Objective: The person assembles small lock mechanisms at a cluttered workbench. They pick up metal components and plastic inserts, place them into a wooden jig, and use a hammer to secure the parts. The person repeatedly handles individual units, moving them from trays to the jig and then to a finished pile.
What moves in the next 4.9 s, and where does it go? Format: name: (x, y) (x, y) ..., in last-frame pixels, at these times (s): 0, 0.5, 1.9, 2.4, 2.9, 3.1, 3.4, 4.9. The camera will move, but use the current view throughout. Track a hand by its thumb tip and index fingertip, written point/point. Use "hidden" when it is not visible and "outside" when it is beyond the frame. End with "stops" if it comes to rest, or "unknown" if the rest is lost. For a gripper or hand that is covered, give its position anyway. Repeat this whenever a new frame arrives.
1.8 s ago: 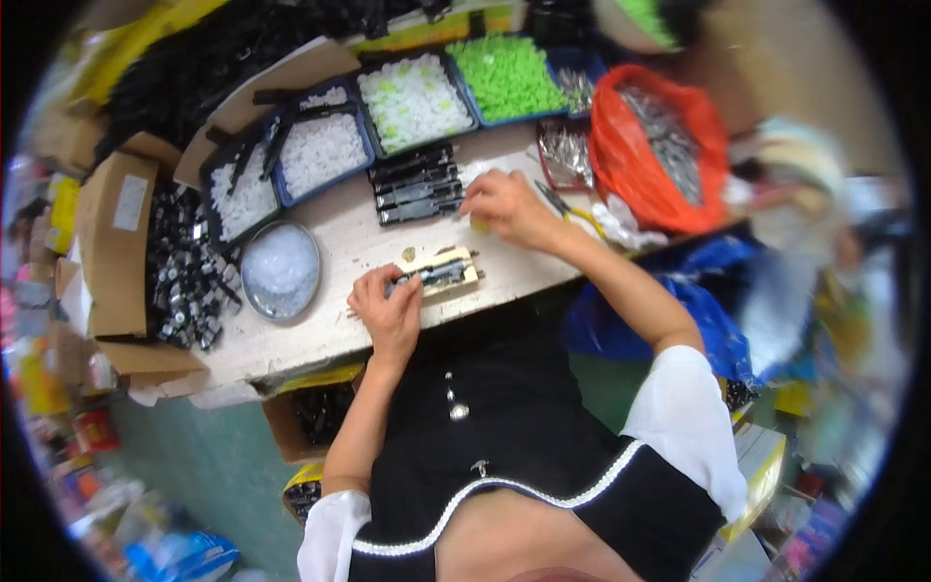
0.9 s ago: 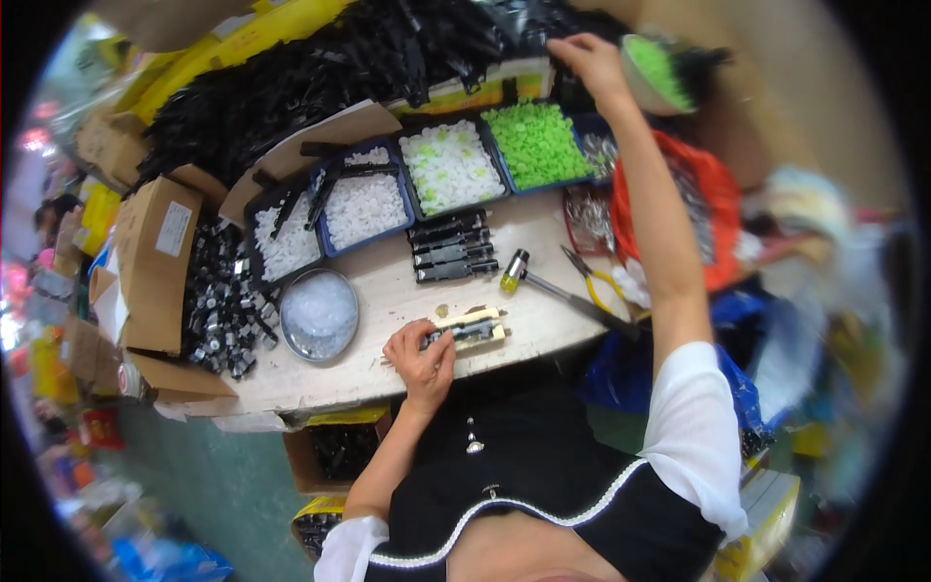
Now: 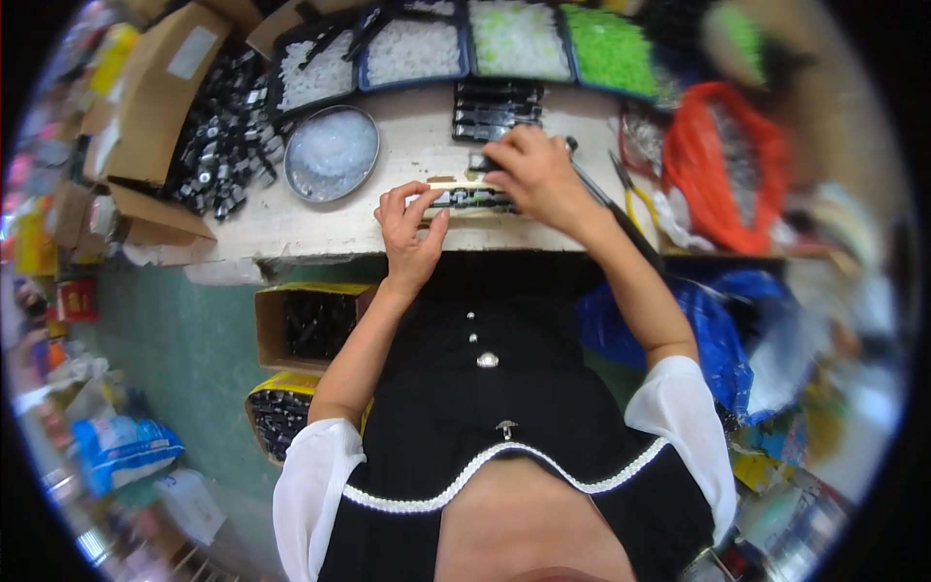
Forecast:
yellow-faced hammer with black handle: (605, 201) (605, 201) (564, 213) (559, 212) (559, 224) (563, 213) (533, 194) (617, 196)
black lock body: (473, 199) (473, 199) (486, 198) (487, 194) (487, 200) (483, 196) (475, 199) (494, 158)
black lock cover plate: (490, 160) (464, 191) (486, 195) (487, 191) (487, 197) (483, 193) (476, 197) (494, 156)
left hand: (445, 216)/(440, 194) (429, 215)/(422, 182) (433, 199)/(479, 198) (442, 198)/(482, 198) (444, 203)/(481, 196) (441, 194)/(471, 167) (438, 202)/(457, 150) (461, 172)/(472, 142)
right hand: (492, 178)/(492, 151) (451, 209)/(444, 184) (542, 203)/(546, 194) (533, 207)/(543, 207) (529, 215)/(539, 210) (536, 204)/(544, 199) (505, 186)/(510, 182) (598, 177)/(601, 159)

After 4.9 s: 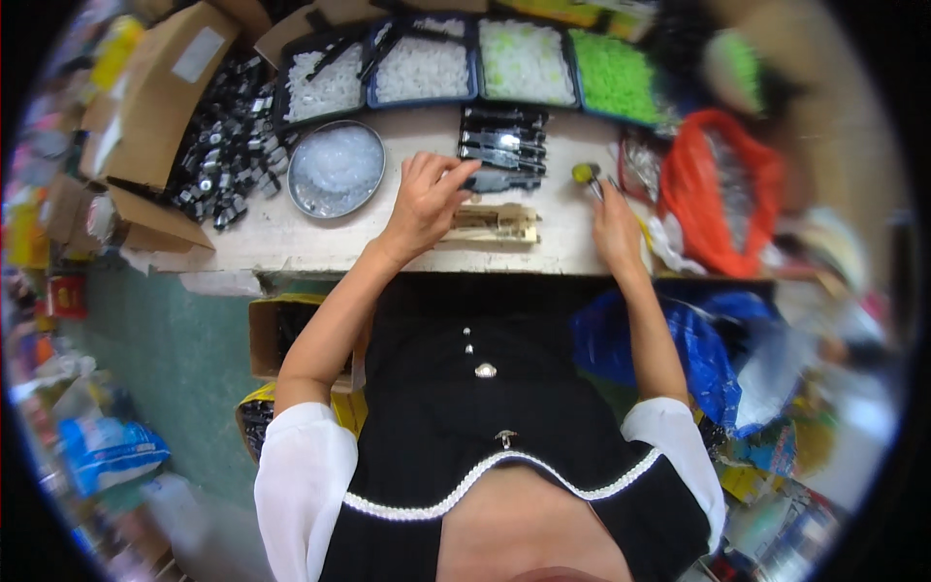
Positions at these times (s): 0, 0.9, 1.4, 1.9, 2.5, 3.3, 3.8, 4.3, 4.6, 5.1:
black lock body: (498, 183) (499, 158) stops
black lock cover plate: (498, 180) (499, 157) stops
black lock body: (433, 35) (413, 29) (451, 179) (486, 221) (481, 224) stops
black and silver latch piece: hidden hidden (277, 186) (259, 223) (445, 209) (442, 220) (442, 220) (442, 220) (442, 220) hidden
small white plastic insert: hidden hidden hidden hidden hidden hidden hidden (417, 56) (447, 133) (469, 198)
small metal pin: hidden hidden hidden hidden hidden hidden hidden hidden (616, 147) (478, 189)
left hand: (464, 196)/(478, 167) (275, 206)/(266, 196) (283, 194)/(274, 188) (266, 218)/(263, 211) (447, 204)/(443, 200) (441, 192)/(440, 185) (424, 84)/(414, 83) (413, 56)/(417, 56) (441, 116)/(452, 120) (457, 197)/(466, 186)
right hand: (596, 202)/(599, 184) (439, 39)/(423, 24) (489, 187)/(456, 166) (468, 245)/(442, 218) (513, 205)/(504, 199) (558, 181)/(553, 174) (642, 178)/(640, 175) (650, 174)/(643, 163) (618, 159)/(616, 155) (484, 189)/(482, 186)

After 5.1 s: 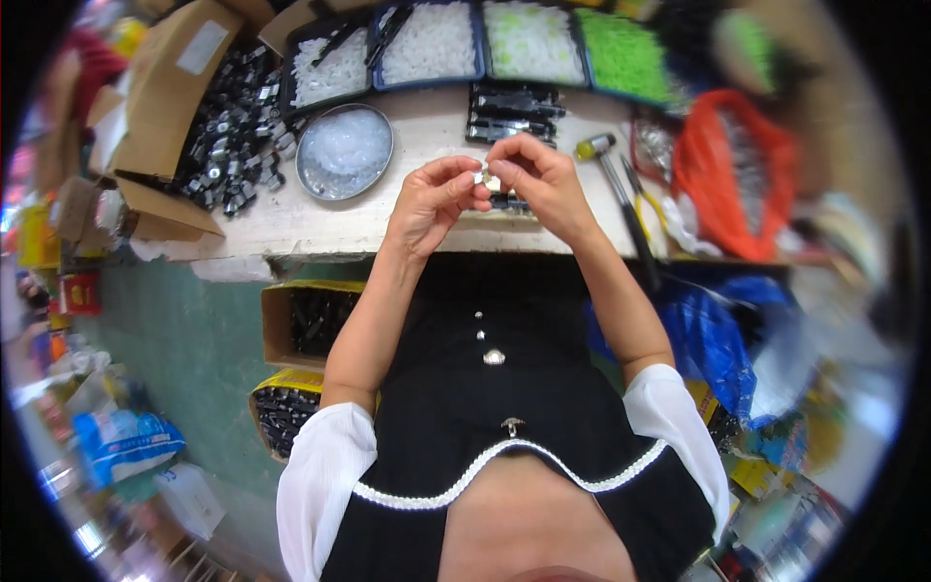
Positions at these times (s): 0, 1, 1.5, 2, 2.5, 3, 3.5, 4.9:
small white plastic insert: (479, 176) (469, 185) (465, 183) (463, 179) (475, 181) (472, 196) (471, 197) hidden
small metal pin: (487, 166) (472, 176) (469, 175) (468, 173) (478, 177) (475, 195) hidden hidden
left hand: (466, 175)/(475, 163) (463, 192)/(470, 176) (459, 189)/(465, 174) (462, 188)/(468, 171) (466, 182)/(466, 165) (461, 191)/(461, 175) (465, 201)/(466, 181) (468, 209)/(472, 188)
right hand: (493, 166)/(491, 164) (479, 173)/(479, 169) (474, 175)/(473, 174) (476, 172)/(477, 166) (483, 178)/(486, 174) (481, 196)/(483, 192) stops

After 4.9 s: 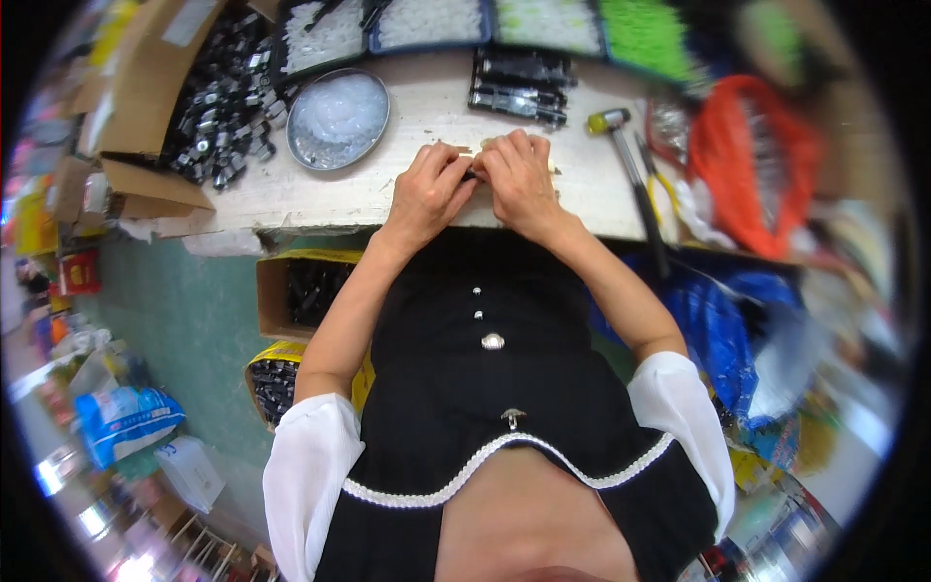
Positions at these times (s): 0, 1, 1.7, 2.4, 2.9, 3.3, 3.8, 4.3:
small white plastic insert: hidden hidden hidden hidden hidden (532, 6) (527, 76) (484, 153)
left hand: (468, 181)/(472, 159) (469, 181)/(472, 157) (469, 172)/(465, 152) (522, 46)/(512, 34) (528, 26)/(519, 15) (535, 13)/(530, 9) (520, 73)/(524, 65) (476, 155)/(479, 144)
right hand: (482, 170)/(484, 165) (487, 170)/(484, 164) (505, 160)/(496, 155) (668, 125)/(667, 118) (664, 129)/(660, 123) (662, 128)/(659, 121) (663, 124)/(658, 116) (673, 132)/(668, 119)

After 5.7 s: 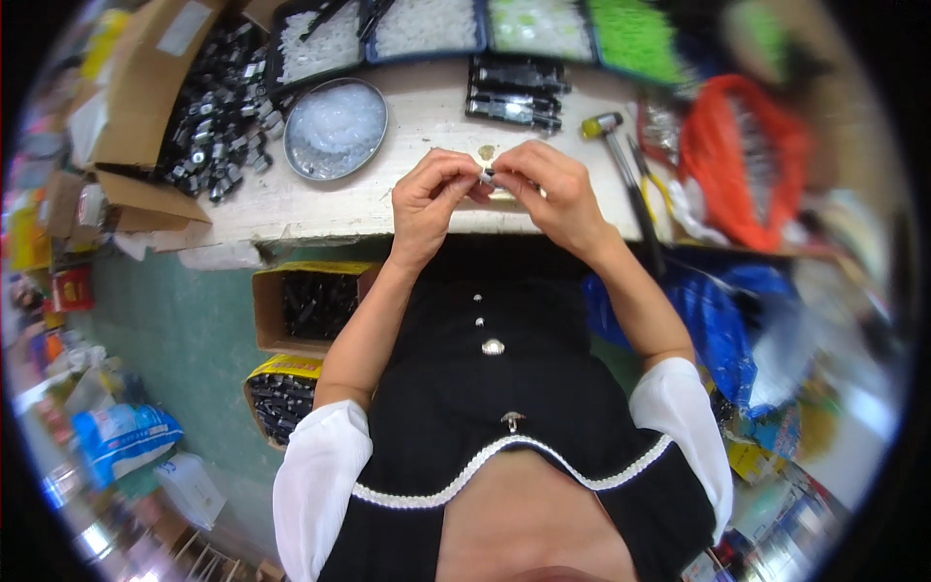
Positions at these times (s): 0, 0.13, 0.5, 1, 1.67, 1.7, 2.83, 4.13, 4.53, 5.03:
small green plastic insert: hidden hidden hidden hidden hidden hidden (589, 90) (521, 158) (511, 150) (500, 176)
small metal pin: hidden hidden hidden hidden hidden hidden (635, 115) (530, 151) (522, 151) (503, 173)
left hand: (474, 178)/(482, 172) (480, 179)/(486, 170) (471, 192)/(473, 168) (478, 188)/(479, 167) (582, 104)/(572, 86) (598, 87)/(587, 69) (588, 88)/(594, 77) (510, 161)/(516, 142) (502, 158)/(507, 131) (475, 181)/(476, 173)
right hand: (503, 176)/(500, 165) (502, 179)/(501, 169) (501, 182)/(498, 174) (499, 184)/(488, 174) (654, 135)/(650, 126) (659, 134)/(654, 126) (639, 123)/(639, 118) (532, 148)/(528, 145) (532, 158)/(531, 146) (512, 176)/(514, 170)

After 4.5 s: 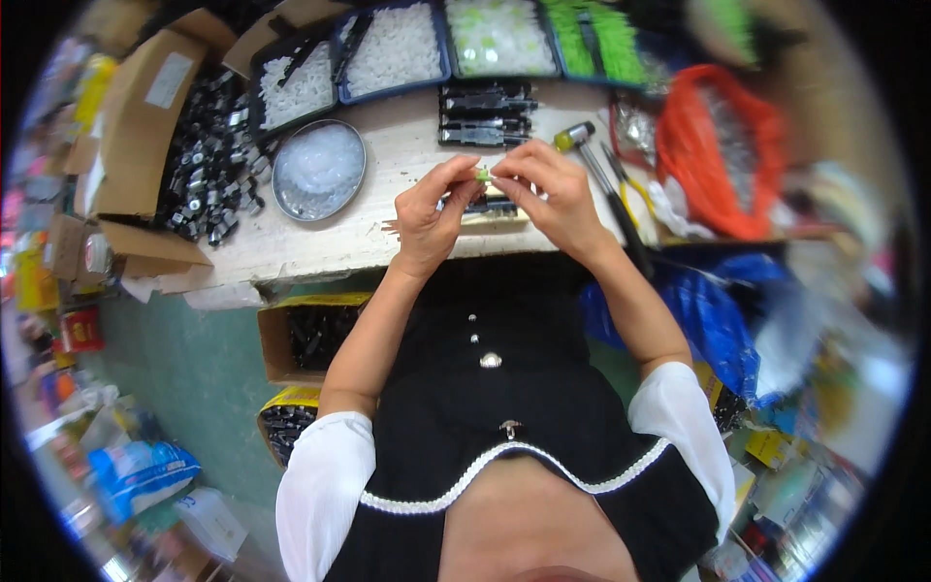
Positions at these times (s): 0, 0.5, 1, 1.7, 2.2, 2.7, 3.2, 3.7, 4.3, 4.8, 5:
small green plastic insert: (482, 176) (477, 201) stops
small metal pin: (490, 176) (480, 198) hidden hidden hidden hidden hidden hidden hidden hidden hidden
small white plastic insert: hidden hidden hidden hidden hidden hidden hidden hidden (294, 71) (302, 199) (307, 197)
left hand: (474, 185)/(475, 158) (454, 208)/(453, 201) (461, 211)/(460, 206) (459, 211)/(457, 206) (460, 211)/(459, 206) (463, 211)/(462, 197) (469, 214)/(470, 203) (346, 100)/(339, 96) (295, 82)/(291, 73) (300, 204)/(297, 192) (305, 201)/(304, 193)
right hand: (501, 182)/(499, 170) (488, 200)/(490, 193) (483, 202)/(482, 200) (483, 202)/(484, 199) (481, 204)/(473, 201) (490, 195)/(488, 191) (687, 134)/(688, 128) (722, 152)/(729, 141) (731, 166)/(728, 157) (735, 146)/(736, 137) (728, 151)/(730, 140)

